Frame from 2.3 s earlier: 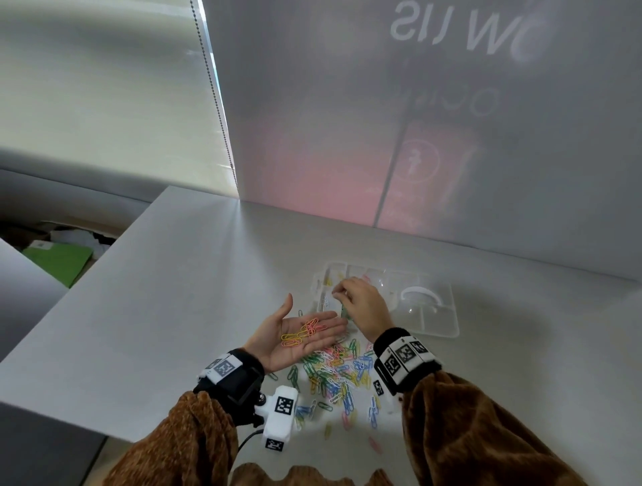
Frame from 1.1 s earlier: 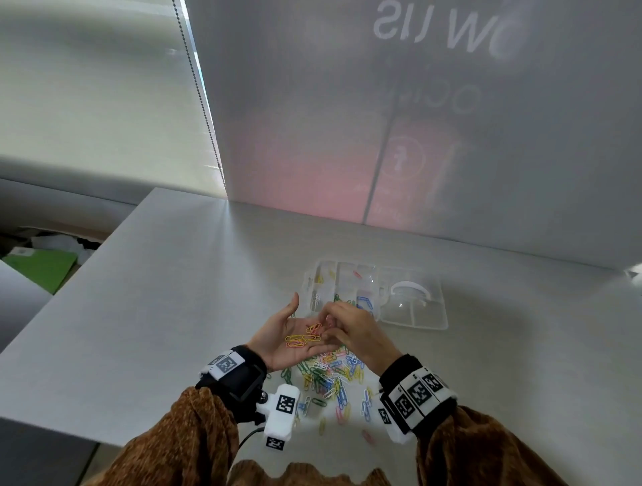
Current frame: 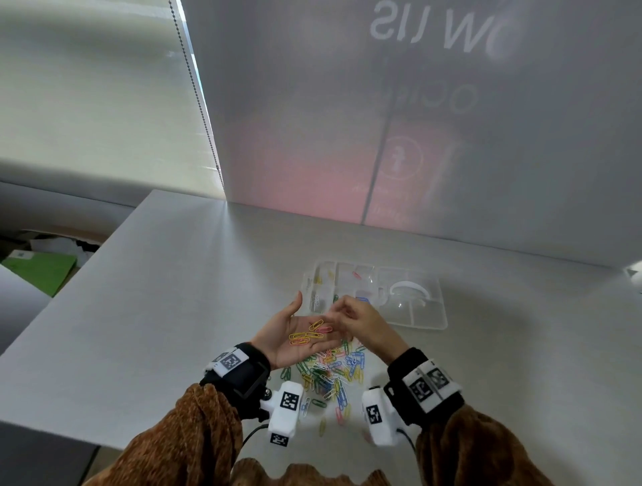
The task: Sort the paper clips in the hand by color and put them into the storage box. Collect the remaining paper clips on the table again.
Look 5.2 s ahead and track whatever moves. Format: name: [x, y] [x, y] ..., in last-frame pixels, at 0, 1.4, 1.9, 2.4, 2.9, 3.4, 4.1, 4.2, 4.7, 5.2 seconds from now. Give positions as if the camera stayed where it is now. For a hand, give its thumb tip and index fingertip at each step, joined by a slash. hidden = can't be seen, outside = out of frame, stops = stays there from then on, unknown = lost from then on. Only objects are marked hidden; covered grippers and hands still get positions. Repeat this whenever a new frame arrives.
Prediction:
bunch of yellow paper clips: [302, 338] [300, 334] [310, 311] [318, 292] [325, 276] stops
bunch of pink paper clips: [323, 328] hidden hidden hidden [354, 279] stops
left hand: [308, 291]/[344, 319] [310, 289]/[344, 312] [297, 344]/[299, 358] [329, 269]/[332, 275] [310, 257]/[323, 255] [248, 355]/[254, 328] [323, 366]/[324, 340] [319, 361]/[322, 341] [327, 332]/[336, 335] [341, 315]/[365, 327]
right hand: [328, 312]/[328, 318] [306, 325]/[311, 330] [367, 299]/[364, 301] [368, 270]/[364, 272] [373, 266]/[363, 269] [425, 423]/[423, 376] [336, 378]/[342, 350] [340, 370]/[343, 354] [338, 341]/[343, 333] [367, 305]/[355, 307]

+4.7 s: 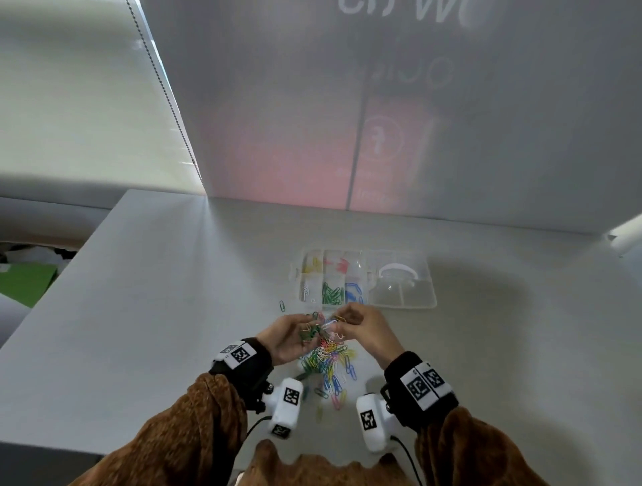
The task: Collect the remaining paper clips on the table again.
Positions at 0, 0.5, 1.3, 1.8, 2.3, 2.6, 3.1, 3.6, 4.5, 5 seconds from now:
handful of mostly blue paper clips: [312, 331] [320, 322] [311, 319] [315, 326] [314, 323] [295, 327] [299, 325] [302, 321] [298, 320] [306, 321]
left hand: [317, 321]/[326, 323] [329, 302]/[354, 312] [316, 299]/[342, 311] [324, 294]/[345, 301] [324, 298]/[345, 307] [303, 300]/[334, 314] [318, 296]/[335, 313] [316, 292]/[340, 306] [313, 303]/[324, 310] [316, 301]/[339, 309]
right hand: [328, 328]/[333, 320] [354, 290]/[341, 293] [347, 317]/[345, 312] [303, 313]/[303, 308] [329, 291]/[327, 284] [329, 298]/[328, 305] [313, 322]/[314, 318] [326, 313]/[329, 313] [307, 329]/[307, 328] [327, 301]/[331, 304]

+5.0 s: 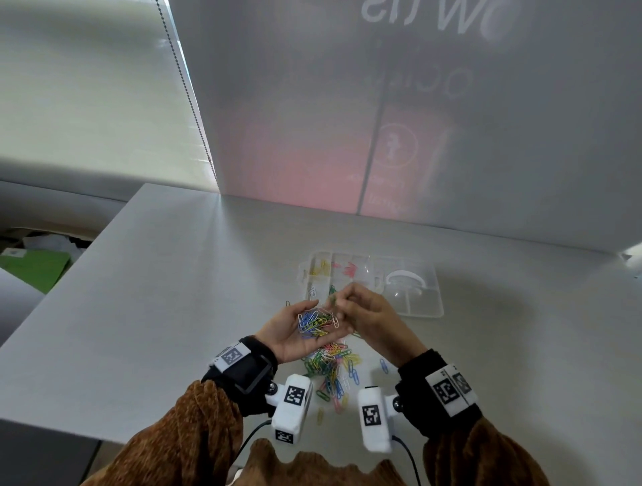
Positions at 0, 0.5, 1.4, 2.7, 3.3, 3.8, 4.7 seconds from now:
bunch of green paper clips: hidden [355, 309] [356, 312] [361, 304] [343, 308] [333, 313] [356, 300]
left hand: [323, 303]/[346, 312] [323, 289]/[354, 309] [340, 316]/[353, 316] [326, 318]/[347, 315] stops
right hand: [335, 304]/[338, 306] [334, 314]/[332, 313] [337, 322]/[341, 320] [337, 311]/[341, 309] [320, 319]/[321, 316] [320, 321]/[320, 318] [336, 302]/[331, 301]

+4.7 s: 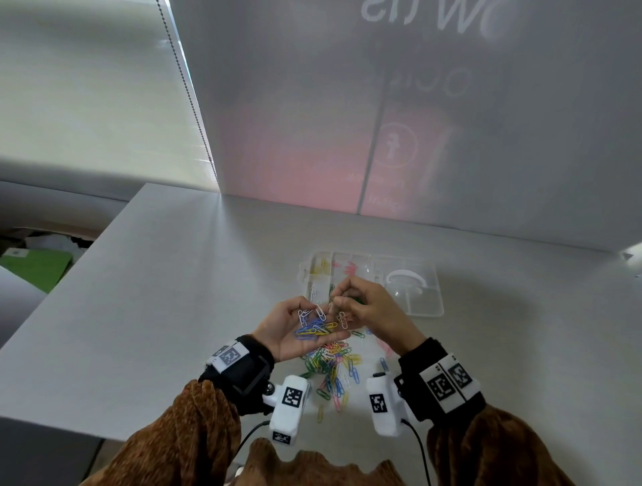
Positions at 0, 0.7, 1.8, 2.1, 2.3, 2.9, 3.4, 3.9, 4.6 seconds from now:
handful of mostly blue paper clips: [312, 327] [311, 327] [313, 325] [284, 344] [261, 352] [284, 336] [299, 328] [302, 328] [307, 333]
bunch of green paper clips: [356, 299] [348, 308] [350, 305] [350, 305] [354, 297] [336, 294] stops
bunch of white paper clips: [321, 315] [311, 315] [320, 313] [292, 332] [275, 342] [293, 322] [306, 314] [301, 315] [329, 295]
left hand: [328, 314]/[346, 312] [328, 314]/[345, 312] [327, 311]/[350, 312] [298, 329]/[318, 328] [277, 336]/[300, 334] [294, 320]/[318, 319] [312, 311]/[333, 311] [313, 309]/[337, 311] [296, 283]/[343, 317]
right hand: [336, 301]/[332, 300] [327, 320]/[326, 316] [335, 297]/[336, 300] [360, 287]/[338, 290] [357, 283]/[348, 288] [342, 276]/[330, 278] [325, 316]/[328, 308] [323, 294]/[320, 287] [318, 300]/[313, 299]

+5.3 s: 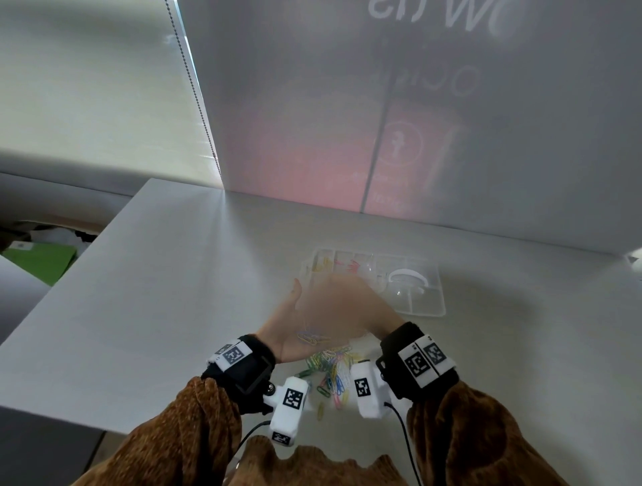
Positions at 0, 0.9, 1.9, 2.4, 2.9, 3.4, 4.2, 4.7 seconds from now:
handful of mostly blue paper clips: hidden [311, 327] [311, 329] [282, 345] [275, 341] [295, 328] [286, 323] [301, 328]
bunch of white paper clips: hidden [334, 319] [330, 305] [328, 293] [318, 288] stops
bunch of yellow paper clips: hidden [314, 333] [316, 335] [286, 350] [280, 347] [301, 332] [293, 326] [307, 323]
left hand: [300, 278]/[349, 320] [316, 285]/[350, 309] [311, 286]/[344, 306] [282, 302]/[315, 326] [272, 300]/[310, 322] [290, 284]/[330, 306] [292, 285]/[320, 300] [301, 282]/[331, 301]
right hand: [315, 292]/[319, 298] [329, 310]/[322, 315] [317, 314]/[321, 312] [325, 287]/[325, 284] [344, 262]/[336, 266] [326, 304]/[312, 310] [338, 300]/[335, 288] [295, 311]/[290, 305]

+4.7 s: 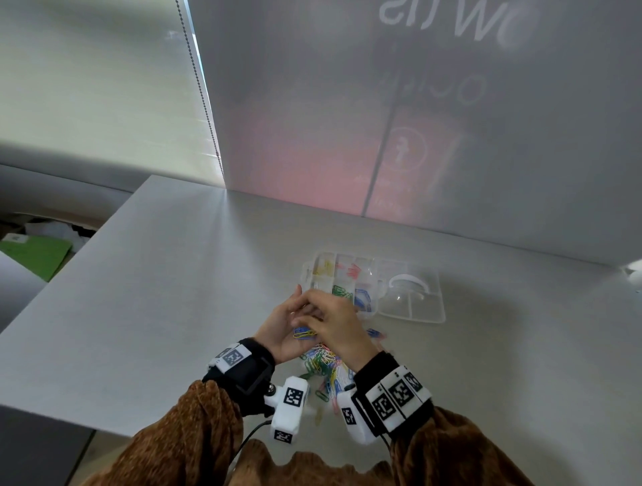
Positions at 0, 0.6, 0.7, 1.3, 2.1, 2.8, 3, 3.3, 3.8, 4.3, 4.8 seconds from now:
handful of mostly blue paper clips: [302, 332] [313, 325] [312, 325] [311, 328] [308, 329] [307, 332] [306, 333] [306, 334] [272, 334] [285, 326] [295, 330]
bunch of yellow paper clips: [309, 326] [327, 323] [326, 323] [324, 329] [327, 332] [318, 329] [315, 329] [326, 320] [335, 273] [329, 269] [322, 263]
left hand: [304, 285]/[333, 305] [318, 294]/[344, 304] [316, 295]/[342, 305] [318, 295]/[341, 304] [316, 293]/[342, 311] [316, 292]/[324, 326] [317, 294]/[325, 313] [308, 296]/[339, 313] [266, 301]/[301, 312] [264, 283]/[312, 310] [278, 281]/[327, 299]
right hand: [298, 314]/[293, 308] [324, 328]/[329, 310] [325, 327]/[329, 313] [327, 330]/[332, 321] [326, 345]/[322, 326] [304, 343]/[304, 332] [303, 342]/[305, 333] [318, 306]/[322, 307] [347, 255]/[331, 265] [296, 275]/[291, 275] [294, 310]/[294, 307]

